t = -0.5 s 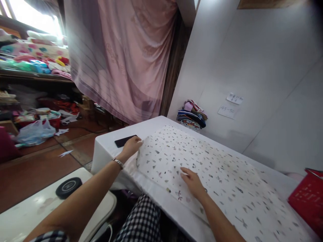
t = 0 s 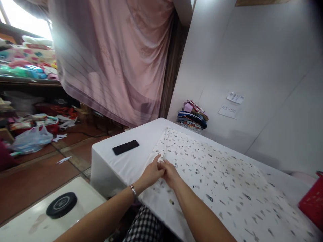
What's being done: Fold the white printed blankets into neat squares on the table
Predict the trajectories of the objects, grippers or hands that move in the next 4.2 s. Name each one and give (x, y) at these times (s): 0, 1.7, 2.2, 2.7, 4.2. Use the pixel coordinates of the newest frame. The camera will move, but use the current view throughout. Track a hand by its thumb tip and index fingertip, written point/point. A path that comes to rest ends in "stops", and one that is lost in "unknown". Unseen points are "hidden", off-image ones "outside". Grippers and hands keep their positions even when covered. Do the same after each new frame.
white printed blanket: (217, 178) (217, 176) (212, 178) (238, 184) (257, 198)
left hand: (162, 170)/(161, 155) (163, 157)/(162, 154) unknown
right hand: (160, 161)/(159, 163) (148, 173)/(149, 163) (151, 165)/(152, 158) (212, 166)/(209, 159) outside

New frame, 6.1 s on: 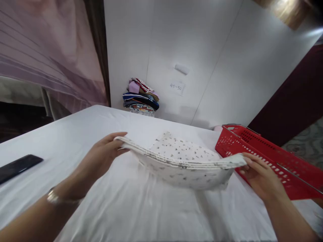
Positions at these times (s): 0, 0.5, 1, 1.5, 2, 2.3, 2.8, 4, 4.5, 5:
white printed blanket: (181, 160) (184, 82) (157, 139) (157, 150) (156, 150) (156, 149) stops
left hand: (128, 136)/(129, 132) (148, 40)/(151, 59) (119, 157)/(117, 154) (102, 178)/(109, 173) (132, 178)/(136, 176) (136, 175)/(139, 174) (137, 177)/(140, 175) (144, 175)/(145, 174) (143, 175)/(145, 174) (154, 176)/(156, 174)
right hand: (245, 159)/(243, 153) (247, 76)/(253, 72) (196, 162)/(196, 160) (194, 181)/(193, 180) (174, 184)/(169, 179) (168, 179)/(164, 177) (168, 178)/(164, 176) (168, 183)/(164, 178) (170, 179)/(165, 174) (170, 178)/(165, 174)

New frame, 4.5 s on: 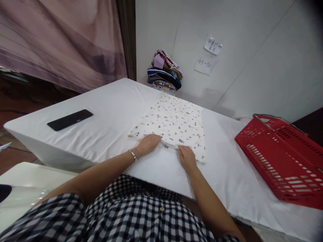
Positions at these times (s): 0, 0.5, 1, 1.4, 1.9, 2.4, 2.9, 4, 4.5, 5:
left hand: (159, 141)/(160, 142) (168, 145)/(170, 144) (165, 146)/(166, 148) (165, 151)/(165, 150) (161, 146)/(163, 146) (150, 144)/(152, 146) (143, 140)/(148, 138) (129, 138)/(136, 134) stops
right hand: (181, 151)/(177, 146) (181, 150)/(177, 146) (176, 153)/(174, 146) (181, 151)/(178, 146) (181, 152)/(179, 147) (180, 153)/(176, 149) (180, 154)/(176, 150) (190, 161)/(186, 155) (208, 159)/(206, 162) (202, 157)/(204, 161)

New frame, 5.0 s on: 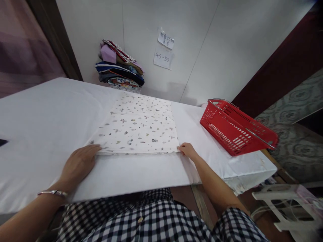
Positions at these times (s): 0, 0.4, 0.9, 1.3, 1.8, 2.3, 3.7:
left hand: (93, 156)/(100, 147) (93, 155)/(100, 147) (93, 156)/(100, 147) (93, 155)/(100, 147) (92, 156)/(100, 148) (84, 157)/(94, 149) (161, 151)/(167, 148)
right hand: (178, 148)/(181, 150) (178, 145)/(181, 148) (177, 148)/(181, 152) (177, 143)/(181, 147) (175, 148)/(180, 152) (175, 147)/(178, 149) (168, 145)/(171, 146)

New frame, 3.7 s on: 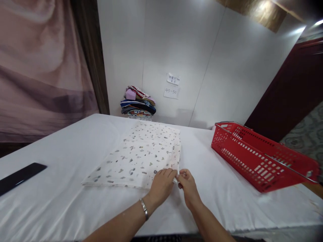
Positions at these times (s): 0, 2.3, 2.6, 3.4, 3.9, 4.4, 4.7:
white printed blanket: (145, 153) (135, 147) (146, 91) (149, 154) stops
left hand: (169, 180)/(176, 177) (92, 81)/(91, 87) (62, 44)/(75, 44) unknown

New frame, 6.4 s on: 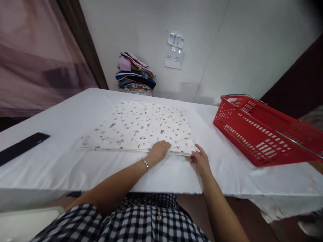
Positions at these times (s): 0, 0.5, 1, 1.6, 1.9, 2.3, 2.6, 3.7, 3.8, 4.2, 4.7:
white printed blanket: (146, 127) (146, 129) (142, 128) (137, 124) (136, 124) (136, 124) (135, 123) (139, 128) (139, 128) (143, 133) (143, 133)
left hand: (164, 149)/(171, 147) (137, 149)/(144, 144) (139, 149)/(145, 146) (138, 148)/(147, 143) (146, 150)/(150, 143) (140, 144)/(148, 139) (130, 140)/(138, 138) (130, 148)/(136, 148) (130, 148)/(136, 148) (127, 149)/(131, 148) (90, 147)/(99, 144)
right hand: (192, 151)/(195, 144) (192, 151)/(196, 145) (191, 153)/(193, 147) (193, 143)/(192, 141) (194, 141)/(193, 138) (195, 142)/(194, 140) (192, 135)/(192, 136) (193, 157)/(192, 157) (190, 154)/(188, 153) (167, 163)/(165, 152) (168, 163)/(167, 152)

